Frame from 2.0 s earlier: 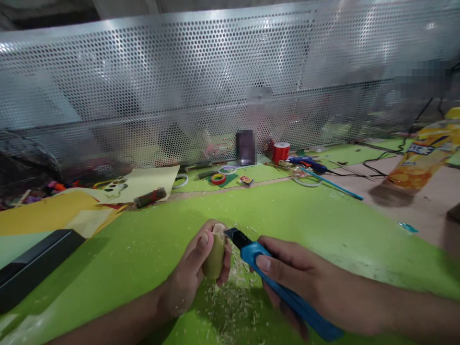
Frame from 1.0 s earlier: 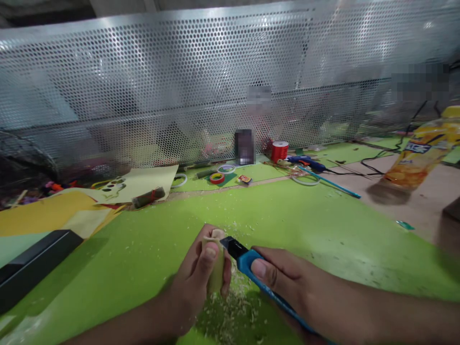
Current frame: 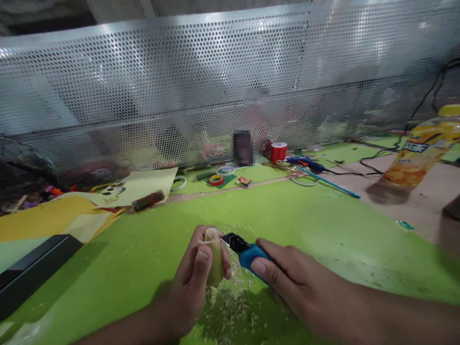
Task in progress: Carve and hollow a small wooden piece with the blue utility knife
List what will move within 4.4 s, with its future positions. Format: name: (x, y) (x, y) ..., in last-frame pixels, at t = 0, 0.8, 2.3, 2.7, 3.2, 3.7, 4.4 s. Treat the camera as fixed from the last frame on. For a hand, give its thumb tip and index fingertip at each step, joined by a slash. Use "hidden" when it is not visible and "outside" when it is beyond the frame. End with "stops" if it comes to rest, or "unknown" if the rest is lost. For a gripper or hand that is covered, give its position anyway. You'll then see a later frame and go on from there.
small hollow wooden tube: (214, 259) (211, 259) (213, 261) (218, 266) (216, 265) (216, 265) (218, 271)
blue utility knife: (254, 261) (253, 270) (254, 267) (255, 273) (256, 268) (257, 271) (256, 276)
left hand: (202, 242)/(220, 239) (211, 263)/(220, 250) (215, 268)/(223, 257) (219, 273)/(229, 267) (205, 262)/(227, 259) (208, 269)/(223, 253) (206, 261)/(224, 264)
right hand: (249, 261)/(256, 277) (248, 273)/(256, 289) (252, 272)/(264, 281) (254, 278)/(266, 290) (252, 270)/(261, 287) (254, 275)/(264, 290) (250, 277)/(256, 294)

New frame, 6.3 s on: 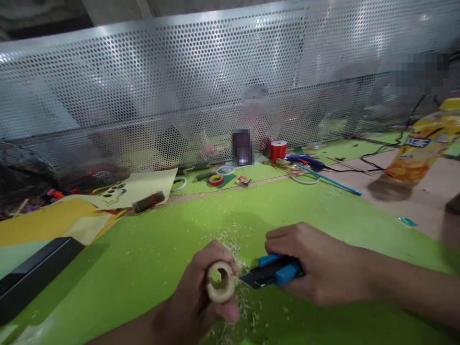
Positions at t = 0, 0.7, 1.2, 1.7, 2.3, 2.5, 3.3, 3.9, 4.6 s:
small hollow wooden tube: (220, 281) (230, 320) (233, 329) (234, 306) (234, 284) (235, 283) (235, 297) (232, 283) (229, 301)
blue utility knife: (280, 270) (276, 293) (279, 310) (271, 288) (274, 269) (274, 267) (278, 274) (269, 268) (268, 287)
left hand: (233, 326)/(231, 259) outside/(245, 289) outside/(252, 301) unknown
right hand: (287, 279)/(292, 273) (301, 301)/(293, 297) (305, 322)/(293, 320) (291, 301)/(282, 299) (289, 278)/(282, 275) (289, 275)/(281, 272) (292, 281)/(284, 278) (286, 280)/(279, 279) (281, 298)/(268, 290)

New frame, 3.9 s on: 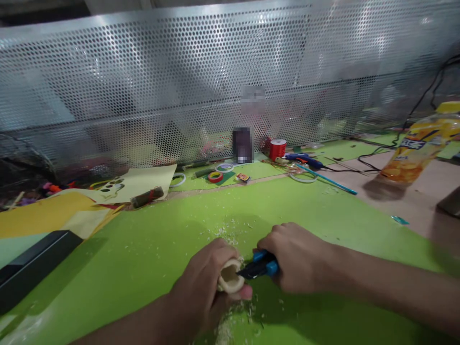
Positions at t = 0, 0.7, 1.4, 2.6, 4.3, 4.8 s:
small hollow wooden tube: (230, 276) (227, 293) hidden (239, 291) (224, 252) (226, 253)
blue utility knife: (266, 263) (265, 281) (268, 275) (276, 275) hidden hidden
left hand: (247, 296)/(242, 267) outside/(241, 276) unknown
right hand: (282, 274)/(276, 273) (277, 291)/(265, 284) (275, 283)/(261, 273) (291, 282)/(283, 280) unknown

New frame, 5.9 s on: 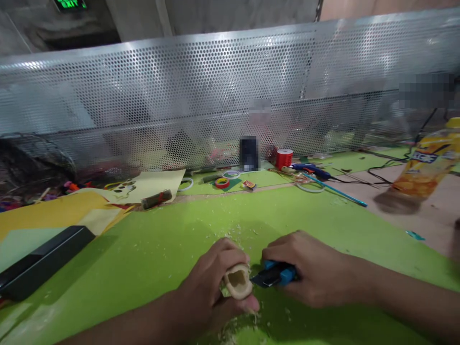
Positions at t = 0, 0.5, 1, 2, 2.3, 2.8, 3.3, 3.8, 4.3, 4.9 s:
small hollow wooden tube: (238, 282) (242, 291) (240, 287) (234, 276) (234, 278) (235, 288) (234, 285) (232, 279) (233, 279) (234, 291)
blue utility knife: (282, 273) (283, 275) (283, 271) (278, 261) (278, 263) (279, 275) (277, 273) (281, 264) (280, 265) (278, 278)
left hand: (255, 308)/(251, 265) (260, 329)/(256, 270) (260, 324)/(257, 269) (250, 305)/(247, 259) (250, 306)/(247, 259) (253, 333)/(249, 274) (254, 324)/(248, 270) (253, 309)/(246, 263) (249, 312)/(244, 261) (253, 339)/(249, 275)
right hand: (284, 283)/(286, 279) (291, 286)/(289, 281) (288, 280)/(287, 275) (264, 288)/(274, 271) (260, 285)/(276, 270) (261, 310)/(277, 283) (258, 302)/(275, 276) (259, 289)/(278, 267) (259, 290)/(277, 269) (257, 309)/(274, 283)

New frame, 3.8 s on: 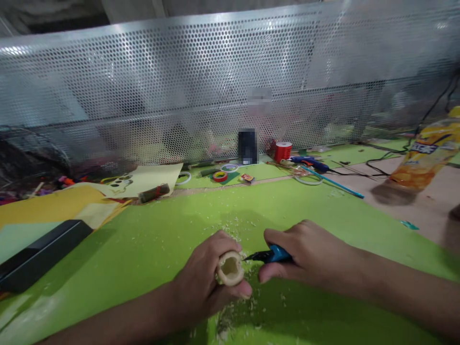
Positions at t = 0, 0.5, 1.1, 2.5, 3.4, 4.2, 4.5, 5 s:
small hollow wooden tube: (229, 269) (230, 269) (231, 280) (230, 272) hidden (232, 272) (232, 274) (230, 281)
blue utility knife: (277, 254) (276, 255) (274, 267) (276, 259) (274, 274) (279, 260) (278, 261) (273, 269)
left hand: (249, 296)/(243, 253) (245, 299)/(241, 252) (249, 324)/(246, 265) (251, 307)/(244, 256) unknown
right hand: (256, 277)/(275, 257) (256, 279)/(274, 259) (254, 296)/(270, 272) (254, 283)/(273, 261) (256, 314)/(271, 277) (254, 279)/(275, 261) (254, 281)/(275, 262) (253, 301)/(269, 275)

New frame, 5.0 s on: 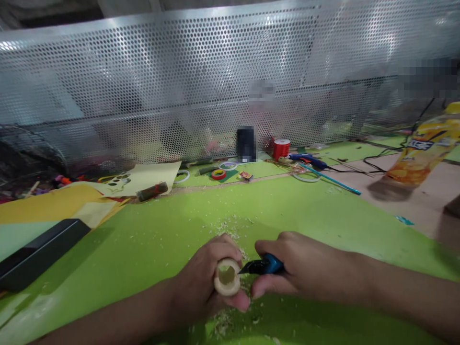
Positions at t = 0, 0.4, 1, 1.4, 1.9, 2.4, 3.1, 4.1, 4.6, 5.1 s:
small hollow wooden tube: (227, 277) (230, 279) (228, 271) (229, 272) (229, 272) (233, 278) (235, 276) (231, 265) (232, 268) (234, 277)
blue utility knife: (270, 265) (269, 269) (275, 259) (275, 260) (275, 262) (273, 267) (271, 262) (275, 256) (268, 261) (271, 263)
left hand: (248, 318)/(243, 260) (241, 326)/(241, 265) (246, 302)/(239, 254) (245, 308)/(237, 254) (245, 305)/(238, 253) (252, 317)/(247, 264) (254, 321)/(248, 262) (252, 292)/(243, 254) (251, 300)/(244, 261) (253, 317)/(245, 262)
right hand: (250, 296)/(266, 271) (248, 307)/(266, 273) (251, 283)/(271, 258) (251, 287)/(270, 259) (251, 286)/(270, 258) (255, 300)/(270, 268) (258, 305)/(267, 266) (253, 277)/(270, 250) (250, 288)/(265, 263) (254, 298)/(268, 264)

